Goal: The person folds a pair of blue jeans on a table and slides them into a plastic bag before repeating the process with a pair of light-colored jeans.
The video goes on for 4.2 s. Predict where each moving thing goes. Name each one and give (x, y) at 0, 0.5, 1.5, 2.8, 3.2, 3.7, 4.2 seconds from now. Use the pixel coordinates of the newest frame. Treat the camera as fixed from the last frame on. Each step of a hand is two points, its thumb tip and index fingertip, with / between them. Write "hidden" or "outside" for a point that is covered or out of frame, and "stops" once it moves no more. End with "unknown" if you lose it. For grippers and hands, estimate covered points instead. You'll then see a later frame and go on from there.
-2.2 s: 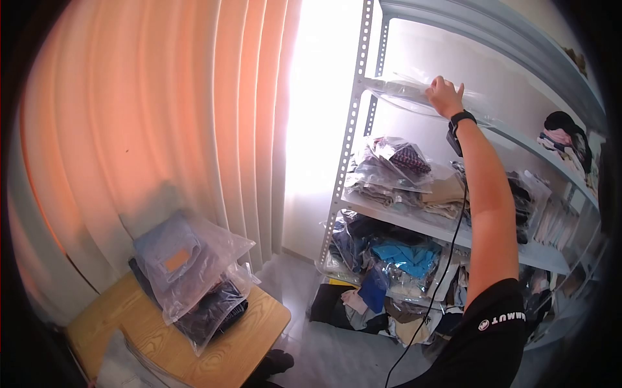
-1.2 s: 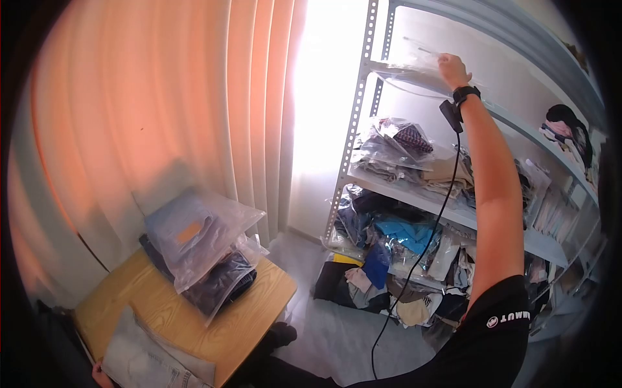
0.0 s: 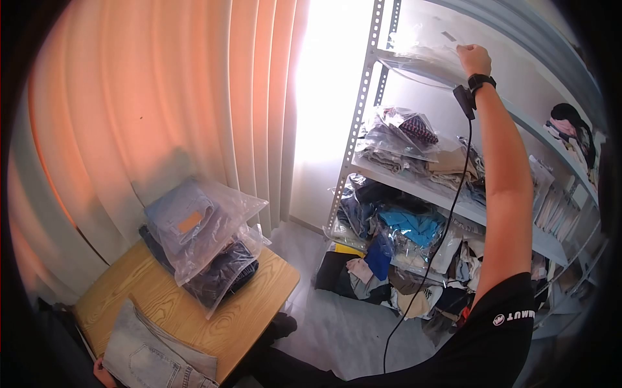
clear plastic bag: (432, 46) (451, 39) (293, 312) (197, 372) (183, 360) (182, 363) (178, 375)
left hand: (107, 362)/(105, 359) (107, 363)/(105, 359) (101, 365)/(96, 359) (119, 359)/(117, 364) (99, 358)/(95, 358) (153, 380)/(127, 366) outside
right hand: (461, 46)/(465, 51) (497, 43)/(493, 46) outside/(175, 380) (141, 326)/(144, 325) (124, 306)/(123, 299) (155, 359)/(139, 339) (228, 360)/(219, 349)

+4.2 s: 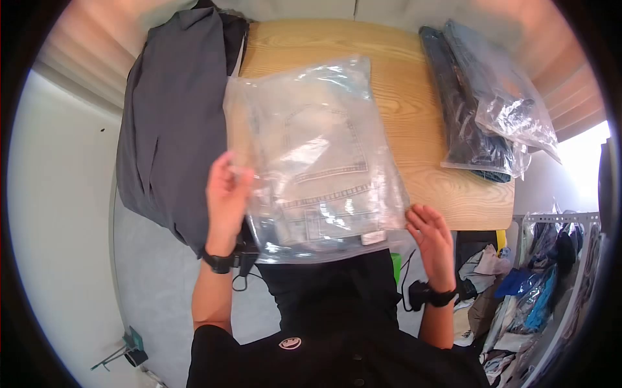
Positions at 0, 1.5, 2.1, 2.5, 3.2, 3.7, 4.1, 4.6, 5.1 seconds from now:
clear plastic bag: (313, 163) (185, 99) stops
light-wash jeans: (316, 160) (311, 107) (344, 166) (337, 161) (299, 153) (281, 146) (287, 145) (324, 161) (325, 165)
left hand: (249, 171)/(234, 151) (234, 55)/(218, 34) (192, 115)/(185, 102) (210, 128)/(194, 115) (172, 117)/(182, 113) (154, 121)/(181, 116) (168, 115)/(180, 114) (202, 131)/(188, 120) (291, 196)/(276, 162)
right hand: (425, 226)/(425, 205) (367, 196)/(370, 208) (492, 208)/(492, 203) (394, 199)/(420, 176) (417, 137)/(417, 93) (241, 119)/(251, 74) (402, 205)/(421, 180) (433, 205)/(453, 179) (374, 238)/(383, 201)

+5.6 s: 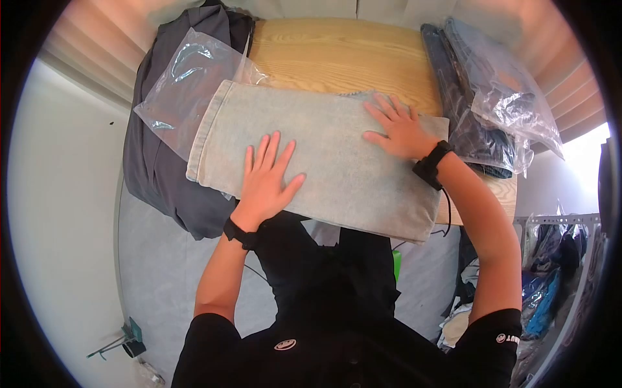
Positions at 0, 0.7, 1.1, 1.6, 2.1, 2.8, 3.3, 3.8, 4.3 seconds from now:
light-wash jeans: (323, 155) (321, 155) (318, 159) (315, 153) (340, 161) (336, 155) stops
left hand: (300, 178)/(291, 144) (200, 149)/(185, 140) (188, 150)/(188, 140) (120, 60)/(143, 53) (240, 125)/(232, 112) (239, 109)/(230, 99) (234, 90)/(226, 85) (227, 126)/(212, 122) (298, 178)/(294, 146)
right hand: (368, 137)/(370, 105) (435, 214)/(442, 184) (434, 232)/(426, 207) (505, 176)/(511, 157) (447, 180)/(453, 168) (443, 113)/(446, 101) (424, 130)/(425, 116) (444, 190)/(456, 168) (448, 167)/(432, 135)

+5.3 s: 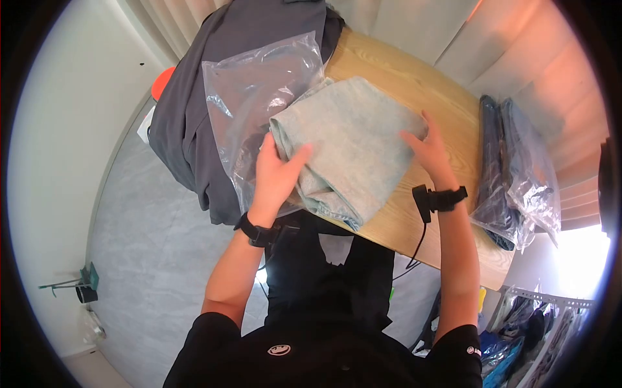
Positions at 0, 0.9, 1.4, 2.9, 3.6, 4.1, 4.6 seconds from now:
light-wash jeans: (348, 150) (399, 204) (384, 196) (390, 191) (404, 196) (400, 187) (400, 187)
left hand: (306, 148)/(294, 128) (311, 132)/(288, 114) (297, 116)/(286, 105) (336, 87)/(332, 82) (305, 126)/(287, 117) (313, 141)/(318, 115) (371, 255)/(402, 235)
right hand: (404, 132)/(418, 114) (455, 261)/(472, 248) (473, 244)/(489, 226) (464, 184)/(467, 182) (456, 263)/(469, 245) (450, 250)/(475, 229) (414, 277)/(427, 246)

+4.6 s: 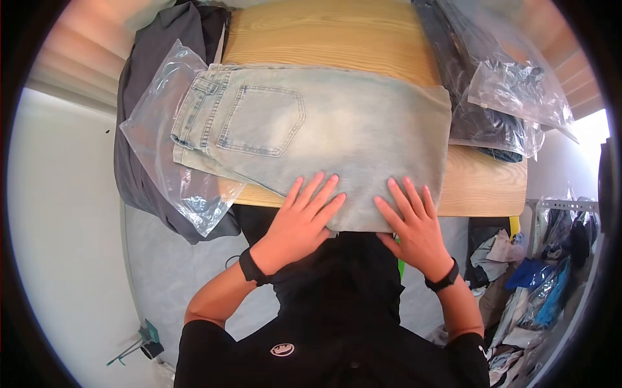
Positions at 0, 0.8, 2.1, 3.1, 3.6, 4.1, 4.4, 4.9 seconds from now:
light-wash jeans: (316, 144) (307, 143) (315, 153) (327, 158) (326, 174) (352, 63) (335, 156) (340, 158)
left hand: (324, 229)/(345, 196) (187, 175)/(203, 139) (168, 133)/(169, 116) (219, 123)/(197, 120) (214, 134)/(219, 123) (138, 117)/(132, 96) (193, 149)/(205, 142) (235, 122)/(216, 107)
right hand: (389, 238)/(383, 199) (440, 222)/(426, 203) (470, 183)/(468, 167) (442, 192)/(448, 163) (446, 218)/(441, 198) (532, 201)/(536, 180) (461, 192)/(455, 176) (451, 166)/(457, 149)

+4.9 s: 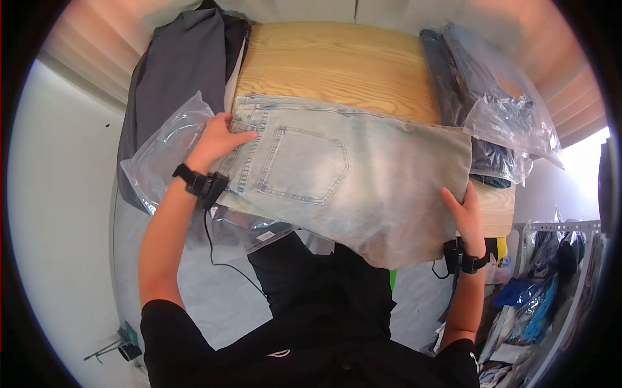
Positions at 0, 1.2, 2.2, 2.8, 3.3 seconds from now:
light-wash jeans: (350, 177) (318, 169) (324, 172) (326, 174) (322, 181)
left hand: (253, 134)/(233, 116) (275, 201)/(262, 148) (250, 111)/(246, 100) (216, 149)/(205, 135) (203, 140)/(196, 139)
right hand: (446, 189)/(452, 174) (370, 164)/(379, 127) (414, 125)/(418, 121) (391, 213)/(382, 174) (391, 232)/(392, 221)

